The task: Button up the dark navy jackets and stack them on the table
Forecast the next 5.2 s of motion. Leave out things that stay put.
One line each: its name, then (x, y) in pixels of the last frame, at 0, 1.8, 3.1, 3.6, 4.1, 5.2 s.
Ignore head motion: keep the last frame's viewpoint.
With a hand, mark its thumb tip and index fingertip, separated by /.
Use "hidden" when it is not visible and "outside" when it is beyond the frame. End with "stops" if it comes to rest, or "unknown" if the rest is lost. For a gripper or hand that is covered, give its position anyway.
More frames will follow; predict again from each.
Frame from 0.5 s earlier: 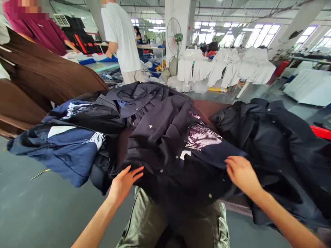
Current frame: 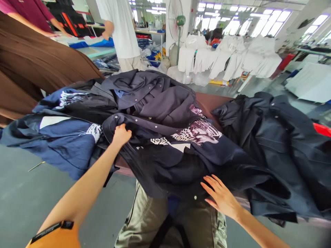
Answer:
dark navy snap-button jacket with patterned lining: (173, 152) (180, 160) (176, 152) (179, 152) (182, 148) (187, 155)
left hand: (135, 128)/(132, 123) (148, 157)/(147, 157) (136, 140)/(135, 141) (136, 140)/(136, 141) (136, 140)/(136, 141) (159, 157)/(158, 158)
right hand: (208, 197)/(200, 183) (235, 152)/(235, 152) (213, 143)/(212, 144) unknown

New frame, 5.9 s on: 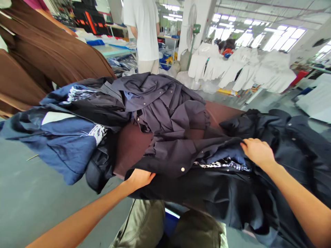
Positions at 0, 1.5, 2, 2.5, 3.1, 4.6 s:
dark navy snap-button jacket with patterned lining: (202, 169) (197, 164) (199, 169) (202, 172) (200, 173) (195, 178)
left hand: (154, 172)/(156, 170) (161, 157)/(167, 153) (169, 139)/(171, 135) (159, 173)/(161, 172) (155, 177)/(160, 173) (154, 194)/(159, 180)
right hand: (242, 143)/(245, 144) (186, 166)/(184, 157) (161, 184)/(157, 177) (163, 187)/(159, 178) (165, 189)/(159, 183) (156, 200)/(155, 183)

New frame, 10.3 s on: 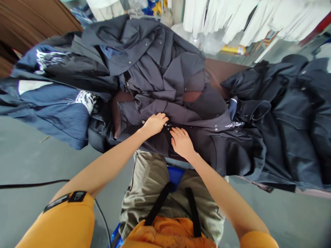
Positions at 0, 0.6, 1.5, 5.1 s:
dark navy snap-button jacket with patterned lining: (189, 131) (189, 131) (188, 132) (178, 124)
left hand: (163, 124)/(168, 122) (168, 126)/(168, 126) (163, 130)/(168, 129) (182, 115)/(186, 121)

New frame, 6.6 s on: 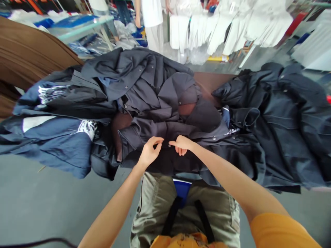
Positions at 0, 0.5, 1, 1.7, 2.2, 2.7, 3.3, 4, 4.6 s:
left hand: (162, 144)/(165, 140) (152, 147)/(153, 146) (149, 150)/(154, 145) (185, 139)/(184, 139) (182, 133)/(182, 134) (182, 135)/(183, 134) (184, 135)/(184, 136) (181, 142)/(186, 142) (180, 141)/(185, 141)
right hand: (169, 143)/(177, 153) (189, 149)/(187, 151) (187, 168)/(183, 157) (203, 150)/(200, 144) unknown

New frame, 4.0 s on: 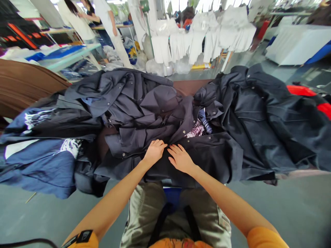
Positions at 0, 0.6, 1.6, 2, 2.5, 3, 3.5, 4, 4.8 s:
left hand: (164, 147)/(168, 146) (163, 146)/(168, 146) (166, 147)/(167, 145) (166, 146)/(168, 144) (163, 145)/(168, 143) (163, 150)/(168, 148) (163, 149)/(169, 148) (165, 152)/(169, 151) (160, 155)/(167, 150)
right hand: (169, 157)/(167, 150) (170, 157)/(168, 150) (171, 159)/(168, 151) (171, 160)/(168, 152) (171, 160)/(168, 152) (171, 160)/(168, 152) (171, 160)/(168, 152) (172, 154)/(170, 151) (162, 146)/(174, 155)

